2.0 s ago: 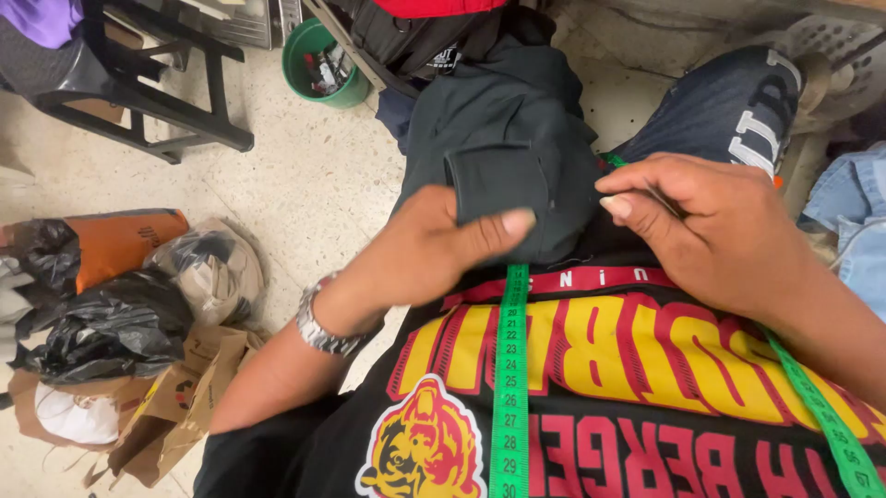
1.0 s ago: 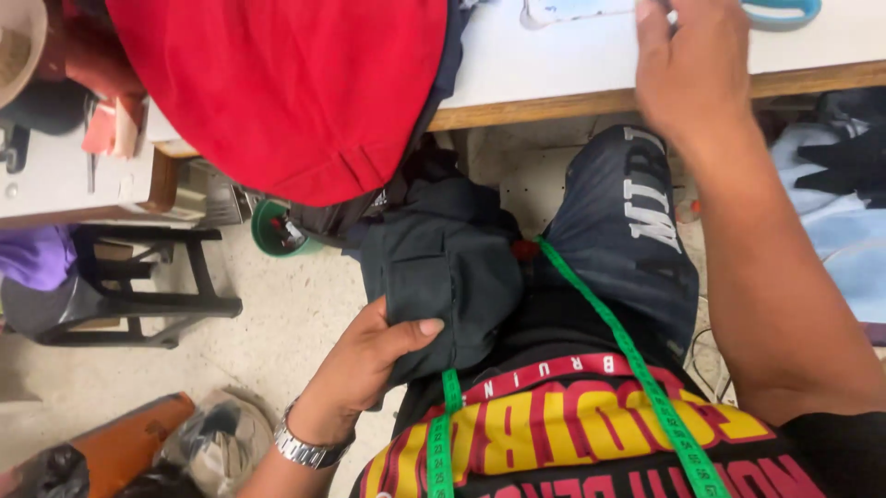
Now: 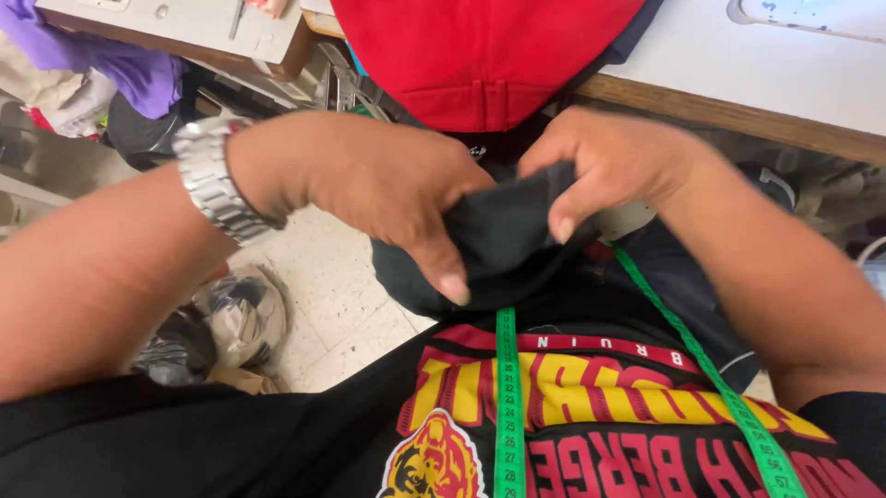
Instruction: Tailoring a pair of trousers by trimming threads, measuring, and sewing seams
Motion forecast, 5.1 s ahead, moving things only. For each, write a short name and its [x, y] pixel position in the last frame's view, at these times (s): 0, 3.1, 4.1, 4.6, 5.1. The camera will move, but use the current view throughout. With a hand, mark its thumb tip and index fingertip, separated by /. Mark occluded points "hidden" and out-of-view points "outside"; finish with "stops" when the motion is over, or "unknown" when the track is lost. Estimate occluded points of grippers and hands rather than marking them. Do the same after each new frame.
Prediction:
dark gray trousers: [487, 242] outside outside outside outside
left hand: [451, 299]/[466, 260] outside outside outside outside
right hand: [561, 236]/[538, 218] outside [798, 44]/[782, 41] [820, 16]/[810, 30] [836, 22]/[823, 48]

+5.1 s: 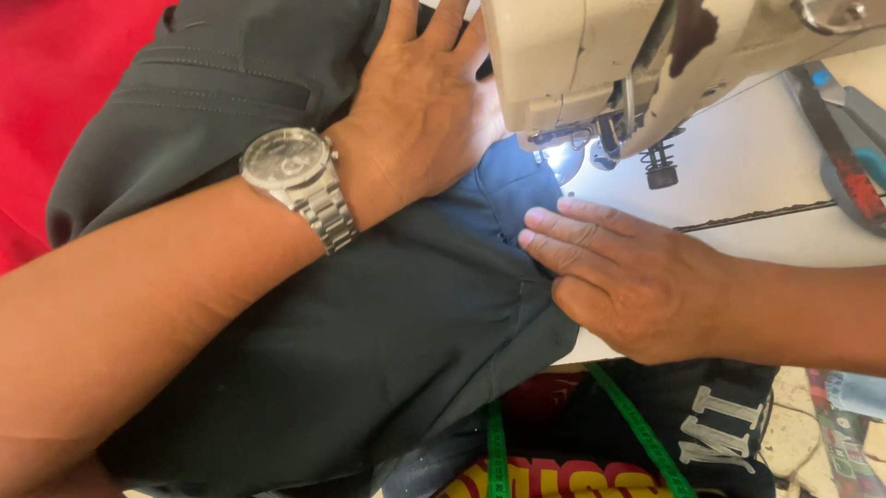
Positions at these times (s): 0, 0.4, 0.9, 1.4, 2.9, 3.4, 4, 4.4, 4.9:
dark gray trousers: [339, 290] [352, 274] [315, 223] [318, 194] [337, 185] [330, 196] [332, 197] [319, 203] [334, 224]
left hand: [527, 102]/[534, 49] [526, 70]/[526, 36] [492, 237]/[506, 194] [511, 247]/[518, 160] [527, 236]/[523, 145] [524, 241]/[522, 146] [526, 240]/[522, 144] [507, 259]/[509, 178] [525, 247]/[499, 224]
right hand: [567, 284]/[575, 284] [591, 265]/[597, 263] [588, 249]/[574, 251] [601, 237]/[586, 229] [607, 227]/[599, 211] [612, 222]/[600, 204] [610, 223]/[606, 206] [638, 251]/[591, 226] [583, 244]/[568, 240]

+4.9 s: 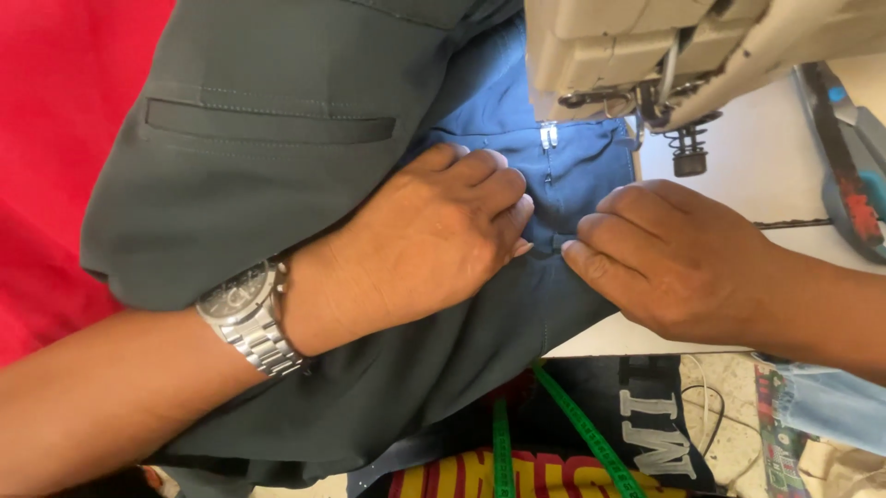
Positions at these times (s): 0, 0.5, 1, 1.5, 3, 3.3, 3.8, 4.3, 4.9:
dark gray trousers: [325, 194] [329, 190] [329, 189] [336, 186] [334, 184] [335, 185] [352, 199] [356, 208] [355, 198]
left hand: [526, 243]/[502, 215] [523, 233]/[508, 201] [520, 204]/[501, 210] [524, 237]/[533, 178] [537, 277]/[533, 192] [532, 301]/[531, 192] [549, 306]/[550, 251] [563, 287]/[553, 287] [560, 283]/[526, 291]
right hand: [587, 246]/[572, 240] [585, 237]/[575, 230] [582, 227]/[567, 224] [579, 247]/[570, 243] [571, 255]/[567, 245] [571, 258]/[564, 246] [582, 230]/[566, 233] [571, 234]/[571, 232] [583, 277]/[563, 250]

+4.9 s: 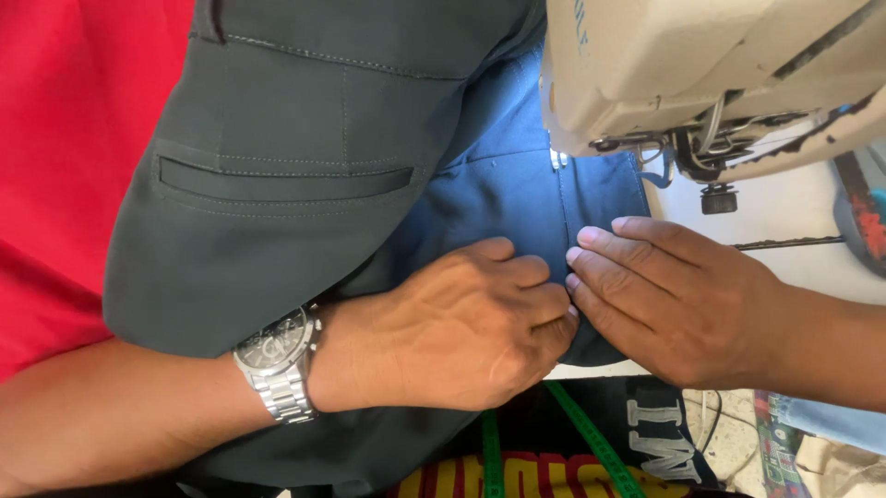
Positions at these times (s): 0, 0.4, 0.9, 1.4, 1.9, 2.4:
dark gray trousers: [360, 235] [349, 226] [348, 223] [349, 224] [345, 220] [342, 213]
left hand: [574, 322]/[538, 328] [547, 275]/[530, 251] [543, 301]/[555, 238] [532, 297]/[554, 235] [528, 282]/[549, 225] [526, 266]/[533, 228]
right hand: [596, 314]/[574, 283] [599, 310]/[572, 285] [594, 303]/[572, 284] [592, 297]/[570, 278] [589, 286]/[570, 267] [585, 268]/[567, 255]

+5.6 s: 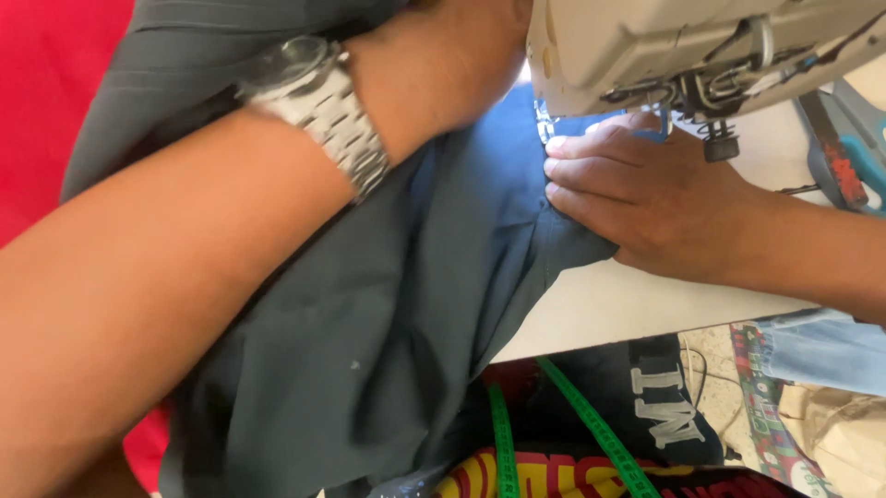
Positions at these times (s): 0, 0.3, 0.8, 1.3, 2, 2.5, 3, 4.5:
dark gray trousers: [367, 263] [316, 184] [311, 171] [309, 168] [309, 167] [312, 162] [312, 160] [325, 162]
right hand: [616, 190]/[555, 190] [617, 198]/[557, 185] [612, 195]/[558, 187] [622, 192]/[556, 176] [613, 197]/[559, 183] [629, 191]/[560, 178] [609, 184]/[570, 173] [618, 156]/[588, 142]

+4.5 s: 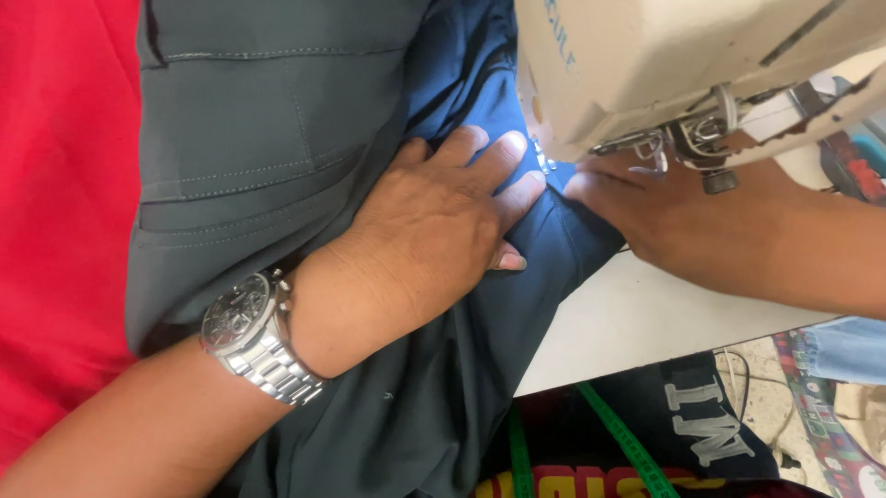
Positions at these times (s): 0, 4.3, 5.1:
dark gray trousers: [332, 221] [389, 320] [381, 334]
left hand: [518, 260]/[530, 185] [535, 237]/[509, 189] [511, 249]/[488, 205]

